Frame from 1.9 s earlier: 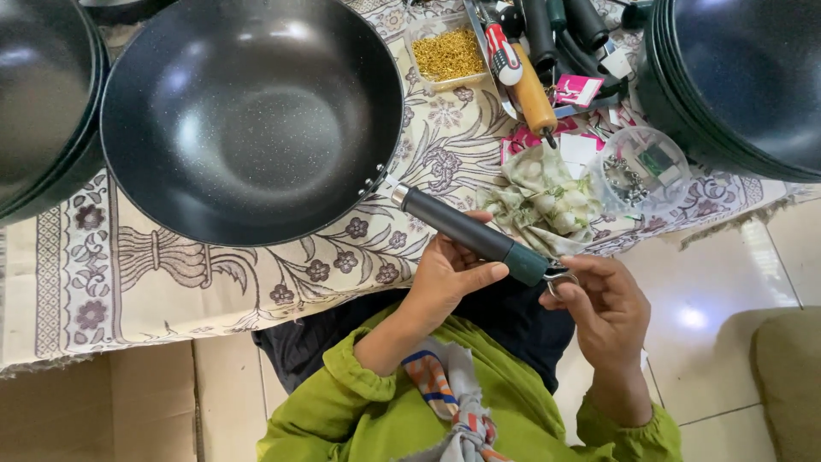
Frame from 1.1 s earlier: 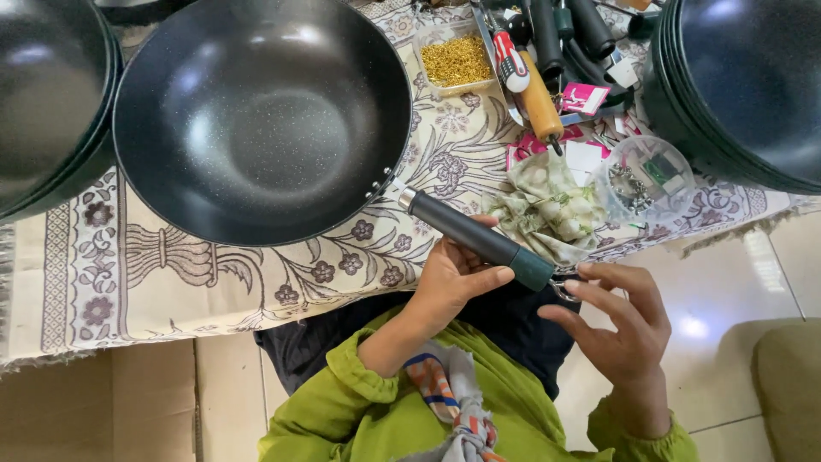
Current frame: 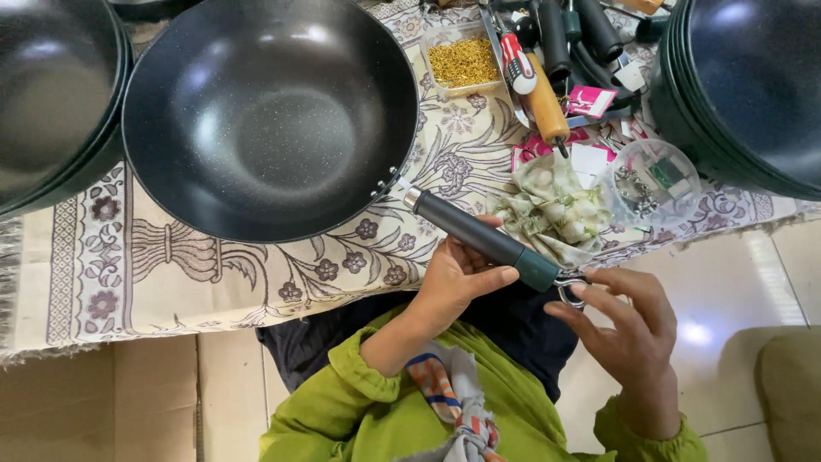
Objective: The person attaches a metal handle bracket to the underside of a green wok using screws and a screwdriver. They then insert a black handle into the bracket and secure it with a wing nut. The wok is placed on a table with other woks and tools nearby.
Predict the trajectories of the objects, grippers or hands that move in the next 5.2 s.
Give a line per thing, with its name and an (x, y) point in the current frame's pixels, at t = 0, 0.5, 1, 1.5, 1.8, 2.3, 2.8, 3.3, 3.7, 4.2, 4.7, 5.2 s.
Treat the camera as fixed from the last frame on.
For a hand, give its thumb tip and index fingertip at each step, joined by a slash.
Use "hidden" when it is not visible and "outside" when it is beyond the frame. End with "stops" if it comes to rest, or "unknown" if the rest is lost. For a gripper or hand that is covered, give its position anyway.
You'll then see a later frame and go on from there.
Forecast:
right hand: (549, 313)/(581, 289) (545, 313)/(577, 268) (576, 285)/(574, 268) (563, 295)/(579, 285) (547, 317)/(576, 282) (569, 290)/(570, 275) (571, 292)/(589, 276) (557, 301)/(574, 287) (559, 304)/(581, 277) (542, 310)/(568, 273) (523, 278)/(537, 245) (537, 298)/(569, 266)

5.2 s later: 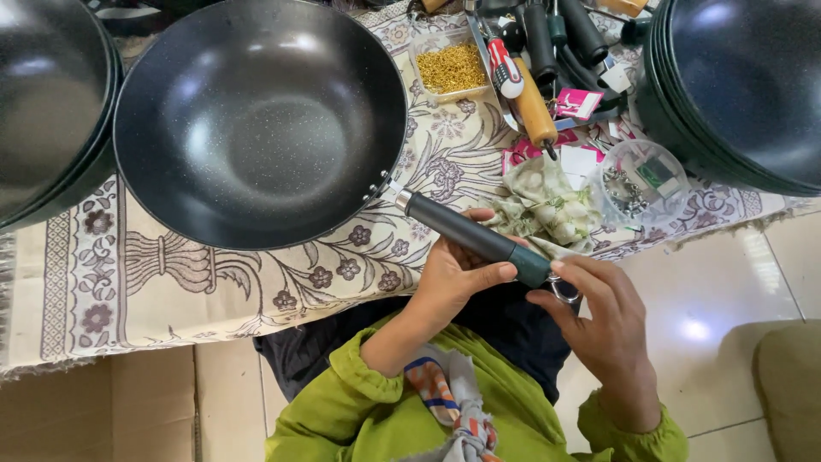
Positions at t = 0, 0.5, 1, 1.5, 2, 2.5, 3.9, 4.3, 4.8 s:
metal ring screw: (563, 286) (562, 287) (553, 281) (559, 285) (557, 287) (564, 286) (555, 277) (553, 276) (561, 269)
left hand: (510, 270)/(494, 219) (512, 271)/(493, 220) (510, 271)/(490, 220) (518, 273)/(494, 217) (517, 273)/(496, 217) (519, 271)/(496, 218) (511, 260)/(485, 221) (509, 261)/(484, 220) (520, 255)/(488, 209)
right hand: (531, 299)/(561, 267) (552, 312)/(561, 276) (552, 301)/(567, 279) (549, 301)/(561, 277) (551, 295)/(553, 287) (561, 298)/(542, 302) (541, 296)/(553, 265) (544, 285)/(554, 263) (579, 252)/(552, 287)

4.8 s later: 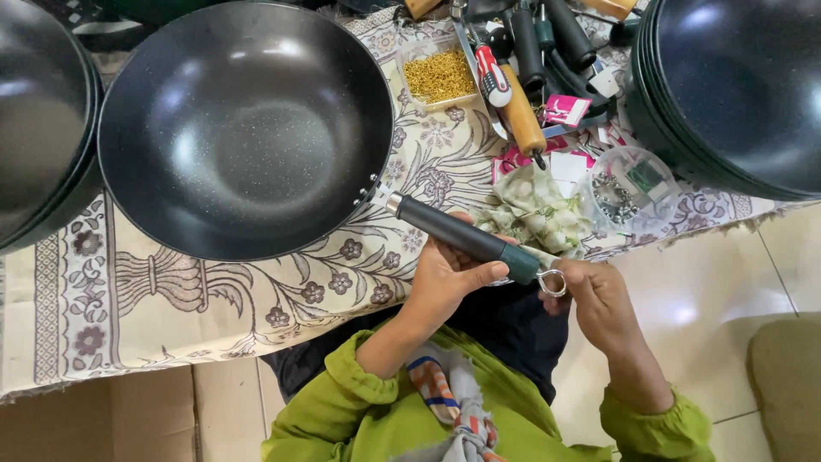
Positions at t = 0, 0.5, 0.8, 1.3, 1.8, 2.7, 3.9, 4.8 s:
dark green handle end cap: (520, 264) (519, 262) (518, 262) (521, 260) (526, 262) (535, 271) (525, 268) (519, 262)
left hand: (509, 269)/(477, 223) (509, 268)/(476, 221) (507, 268)/(475, 219) (507, 264)/(475, 218) (484, 244)/(465, 208) (450, 227)/(439, 195) (498, 259)/(484, 218) (506, 271)/(480, 215)
right hand: (568, 265)/(543, 298) (547, 263)/(538, 300) (528, 290)/(554, 255) (550, 251)/(533, 297) (511, 275)/(524, 237) (527, 283)/(534, 247) (512, 274)/(530, 242) (497, 280)/(532, 241)

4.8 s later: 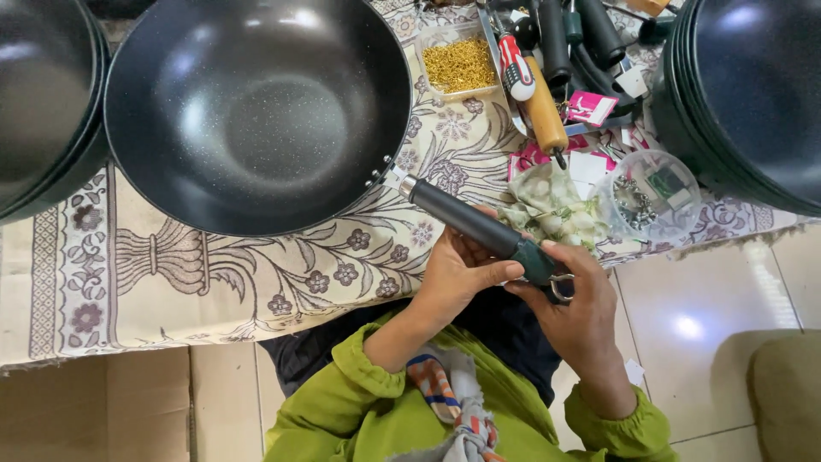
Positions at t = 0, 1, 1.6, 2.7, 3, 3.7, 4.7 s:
dark green handle end cap: (535, 263) (534, 254) (532, 253) (527, 251) stops
metal ring screw: (562, 286) (566, 279) (558, 275) (554, 270) (561, 275) (551, 273) (550, 269)
right hand: (510, 280)/(551, 242) (547, 298)/(580, 272) (551, 289)/(561, 278) (548, 279)/(558, 268) (543, 291)/(566, 270) (550, 276)/(555, 273) (556, 279)/(546, 280)

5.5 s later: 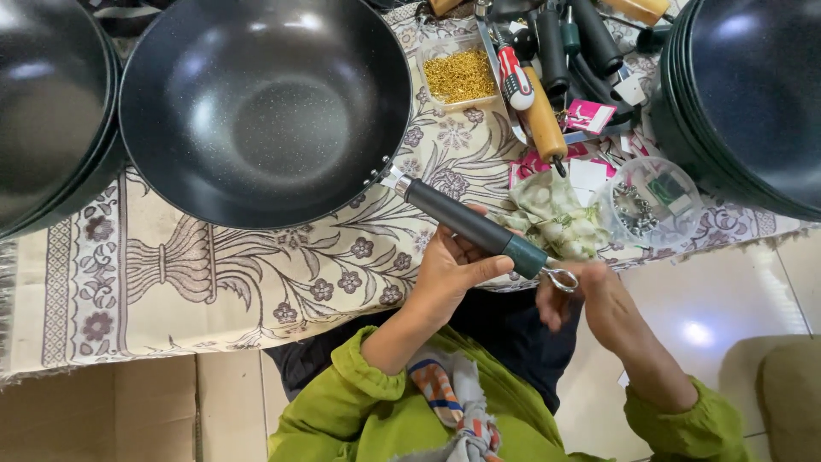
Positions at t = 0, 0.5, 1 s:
right hand: (605, 263)/(538, 315) (560, 257)/(544, 310) (537, 287)/(562, 275)

